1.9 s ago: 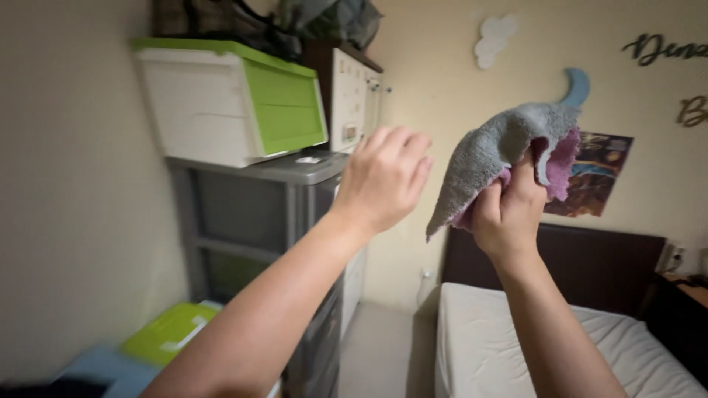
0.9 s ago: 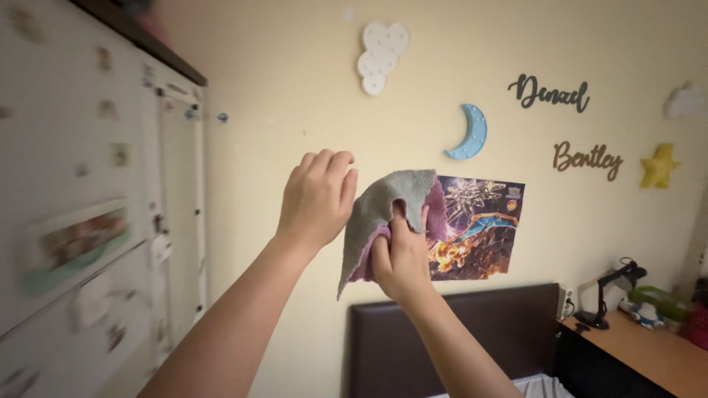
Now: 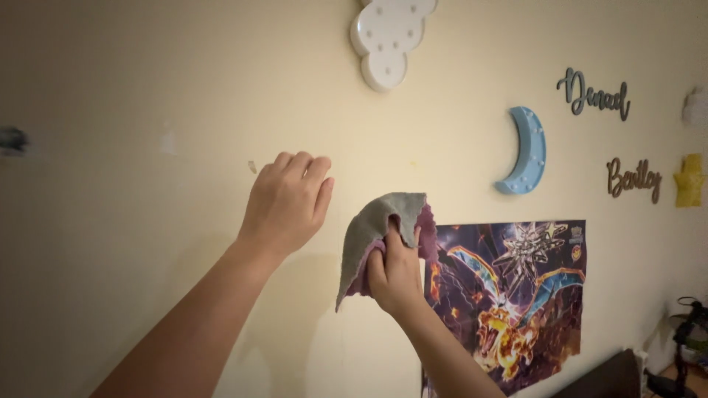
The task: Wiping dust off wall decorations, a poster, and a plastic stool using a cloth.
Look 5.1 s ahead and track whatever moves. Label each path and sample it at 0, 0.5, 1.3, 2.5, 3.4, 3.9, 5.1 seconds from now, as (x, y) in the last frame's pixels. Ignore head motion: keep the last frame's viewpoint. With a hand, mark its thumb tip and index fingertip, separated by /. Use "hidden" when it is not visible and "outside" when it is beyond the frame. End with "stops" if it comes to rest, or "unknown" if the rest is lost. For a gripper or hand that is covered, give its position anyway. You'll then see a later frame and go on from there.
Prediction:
grey and purple cleaning cloth: (384, 234) (426, 198) (533, 171) (480, 77) (473, 75) (498, 123) (500, 145)
left hand: (329, 181)/(326, 169) (368, 159)/(367, 149) (470, 191)/(479, 176) (470, 180)/(482, 157) (475, 186)/(491, 156) (486, 182)/(489, 166) (490, 181)/(493, 172)
right hand: (377, 246)/(381, 212) (423, 205)/(441, 179) (532, 168)/(544, 154) (477, 84)/(489, 62) (474, 82)/(476, 67) (488, 131)/(491, 112) (495, 153)/(496, 154)

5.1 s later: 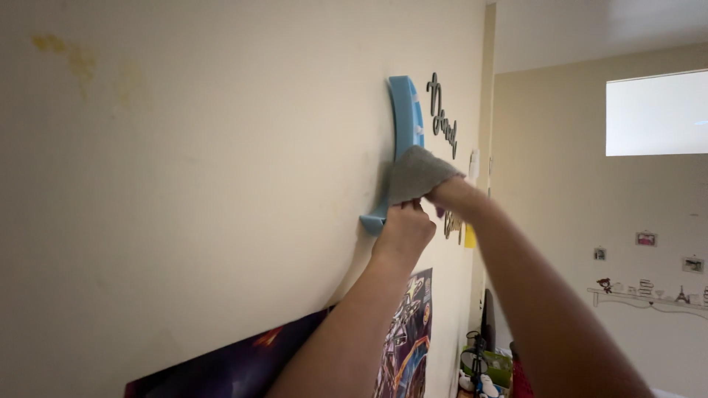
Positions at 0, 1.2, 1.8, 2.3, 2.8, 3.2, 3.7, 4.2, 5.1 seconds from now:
grey and purple cleaning cloth: (420, 175) (447, 170) (468, 154) (449, 185) (454, 138) (429, 147) (428, 92) (445, 105) (439, 148)
left hand: (414, 225)/(415, 211) (446, 210)/(444, 205) (441, 217)/(443, 204) (420, 194)/(419, 194) (430, 225)/(428, 214) (427, 209)/(424, 206) (432, 207)/(432, 203) (430, 202)/(428, 197) (426, 205)/(423, 204)
right hand: (415, 185)/(413, 185) (419, 191)/(415, 180) (448, 161)/(451, 155) (436, 186)/(429, 181) (425, 159)/(429, 147) (418, 162)/(417, 150) (421, 92)/(439, 85) (442, 150)/(438, 134) (432, 154)/(432, 144)

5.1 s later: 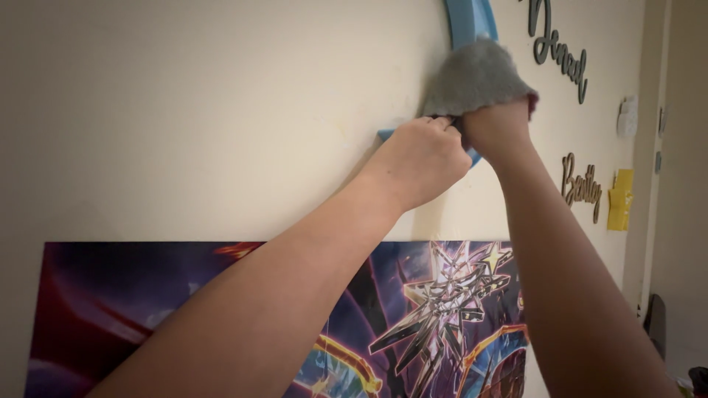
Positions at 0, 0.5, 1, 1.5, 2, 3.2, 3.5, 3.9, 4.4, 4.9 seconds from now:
grey and purple cleaning cloth: (479, 82) (445, 25) (448, 28) (452, 31) (492, 46) (468, 33) (493, 104) (512, 76) (493, 167) (507, 125)
left hand: (441, 160)/(440, 160) (452, 161)/(448, 163) (448, 162)/(445, 167) (450, 160)/(449, 159) (448, 158)/(449, 156) (451, 152)/(458, 146) (445, 151)/(456, 131) (439, 127)/(456, 111) (444, 112)/(455, 106) (454, 115)/(464, 106)
right hand: (467, 93)/(468, 78) (455, 33)/(470, 40) unknown

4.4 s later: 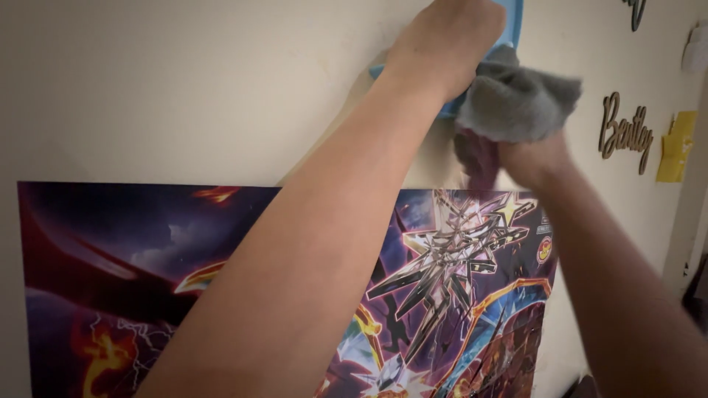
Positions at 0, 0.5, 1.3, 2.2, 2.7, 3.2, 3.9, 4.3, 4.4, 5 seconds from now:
grey and purple cleaning cloth: (512, 105) (532, 59) (544, 55) (540, 41) (494, 75) (431, 133) (543, 128) (539, 121) (517, 130) (477, 139)
left hand: (458, 46)/(471, 39) (468, 48)/(480, 37) (463, 45)/(470, 41) (455, 51)/(467, 48) (451, 12)/outside (472, 2)/outside (439, 137)/(450, 117) (475, 116)/(477, 101) (473, 118)/(475, 100) (444, 110)/(463, 99)
right hand: (483, 93)/(479, 81) (475, 77)/(477, 52) (515, 44)/(525, 48) (493, 77)/(499, 86) (437, 94)/(434, 74) (404, 117)/(421, 75) (558, 71)/(528, 94) (528, 81)/(508, 75) (519, 84)/(502, 74) (483, 88)/(463, 86)

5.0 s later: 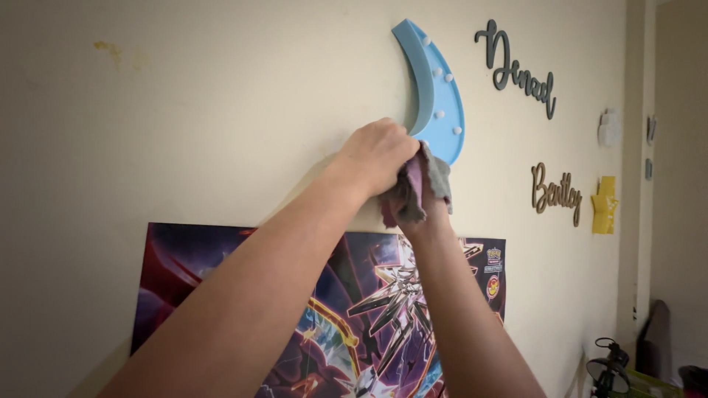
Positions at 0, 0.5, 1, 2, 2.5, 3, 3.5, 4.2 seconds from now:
grey and purple cleaning cloth: (418, 186) (426, 185) (404, 188) (425, 138) (433, 107) (413, 60) (462, 112) (421, 195)
left hand: (390, 163)/(404, 155) (403, 158)/(424, 122) (379, 165)/(403, 149) (378, 171)/(375, 168) (378, 163)/(377, 164) (374, 163)/(375, 165) (381, 156)/(373, 160) (372, 158)/(370, 161)
right hand: (420, 148)/(405, 146) (413, 149)/(402, 135) (411, 156)/(399, 149) (407, 147)/(411, 141) (410, 128)/(412, 107) (395, 65)/(397, 64) (446, 88)/(434, 93) (417, 168)/(405, 165)

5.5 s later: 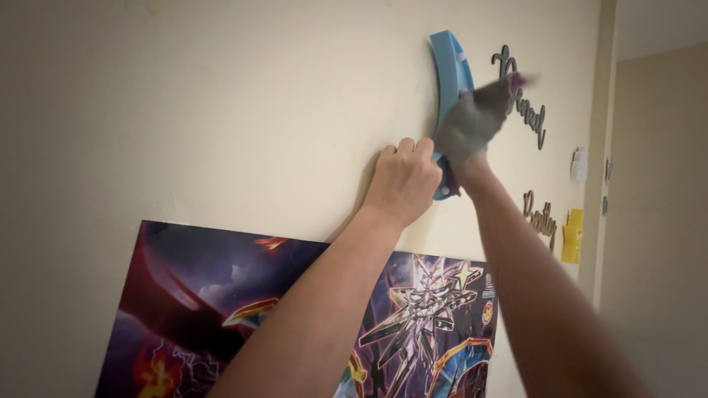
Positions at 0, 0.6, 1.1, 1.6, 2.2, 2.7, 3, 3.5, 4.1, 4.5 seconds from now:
grey and purple cleaning cloth: (476, 119) (458, 104) (441, 84) (472, 97) (455, 191) (450, 180) (478, 167) (444, 193) (428, 213) (465, 214)
left hand: (420, 176)/(420, 180) (418, 185)/(418, 187) (424, 180)/(426, 186) (426, 184)/(422, 184) (424, 175)/(419, 177) (418, 174)/(413, 171) (419, 176)/(414, 176) (417, 173)/(411, 174) (422, 163)/(417, 145) (406, 175)/(411, 170)
right hand: (457, 150)/(455, 158) (425, 117)/(442, 103) (431, 83)/(443, 73) (458, 110)/(458, 100) (438, 187)/(435, 176) (427, 173)/(429, 161) (444, 165)/(444, 160) (419, 200)/(427, 178) (385, 221)/(409, 190) (443, 196)/(440, 203)

